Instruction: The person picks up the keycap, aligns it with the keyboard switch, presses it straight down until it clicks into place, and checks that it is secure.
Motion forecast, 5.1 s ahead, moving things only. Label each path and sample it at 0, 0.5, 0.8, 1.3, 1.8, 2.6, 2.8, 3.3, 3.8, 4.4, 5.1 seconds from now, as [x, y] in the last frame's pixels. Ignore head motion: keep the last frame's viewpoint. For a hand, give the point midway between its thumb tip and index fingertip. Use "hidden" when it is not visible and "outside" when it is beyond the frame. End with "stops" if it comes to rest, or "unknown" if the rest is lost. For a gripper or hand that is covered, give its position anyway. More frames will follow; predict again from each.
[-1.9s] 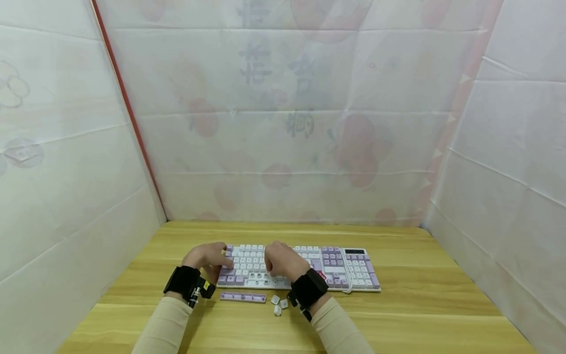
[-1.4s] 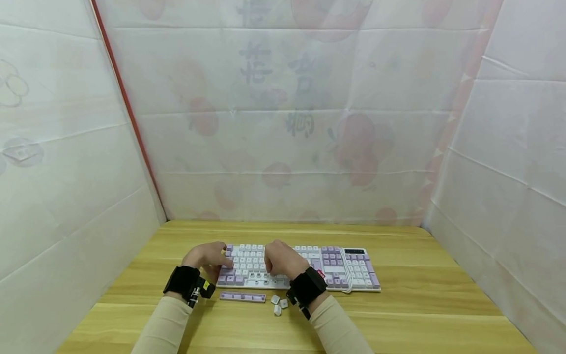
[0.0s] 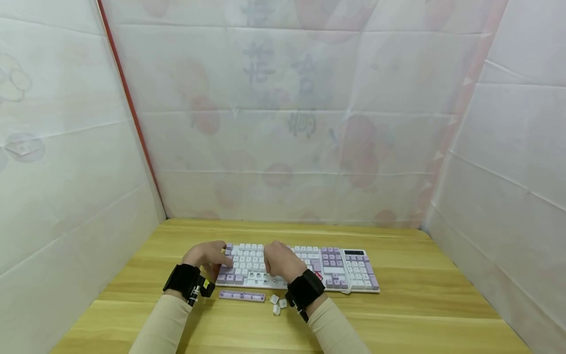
right hand: [273, 276] [274, 276] [274, 274] [273, 275] [275, 275] [274, 271] [276, 273] [275, 278] [275, 286] [280, 291] [282, 297]

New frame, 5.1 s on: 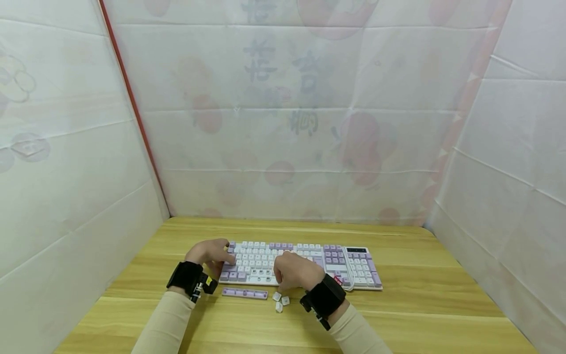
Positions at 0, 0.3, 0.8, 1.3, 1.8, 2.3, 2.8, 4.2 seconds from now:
right hand: [284, 294] [285, 297] [288, 301] stops

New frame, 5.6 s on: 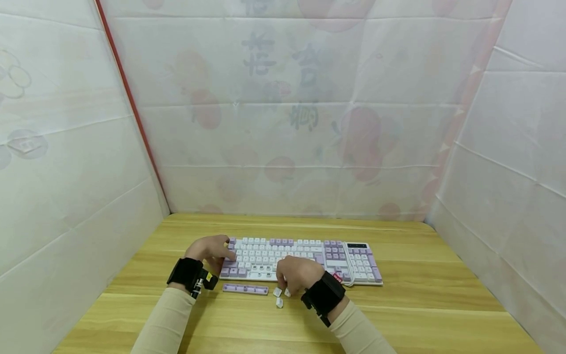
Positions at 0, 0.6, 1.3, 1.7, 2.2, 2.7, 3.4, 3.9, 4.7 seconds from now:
small white keycap: [287, 292] [287, 292] [287, 291] [285, 288] [284, 287] [281, 284] [277, 278] [277, 276] [276, 270]
right hand: [294, 297] [295, 296] [295, 298] [294, 296] [293, 292] [287, 289] [277, 285] [278, 282] [276, 275]

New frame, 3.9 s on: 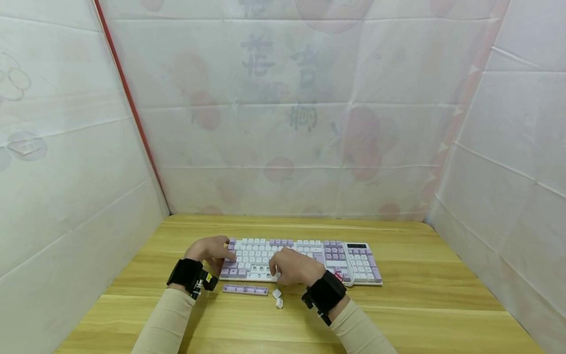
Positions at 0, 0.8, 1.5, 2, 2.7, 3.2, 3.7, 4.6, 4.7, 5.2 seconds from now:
small white keycap: [277, 276] [276, 270] [274, 268] [273, 268] [273, 268] [271, 267] stops
right hand: [278, 283] [276, 276] [274, 274] [274, 272] [273, 273] [271, 272] stops

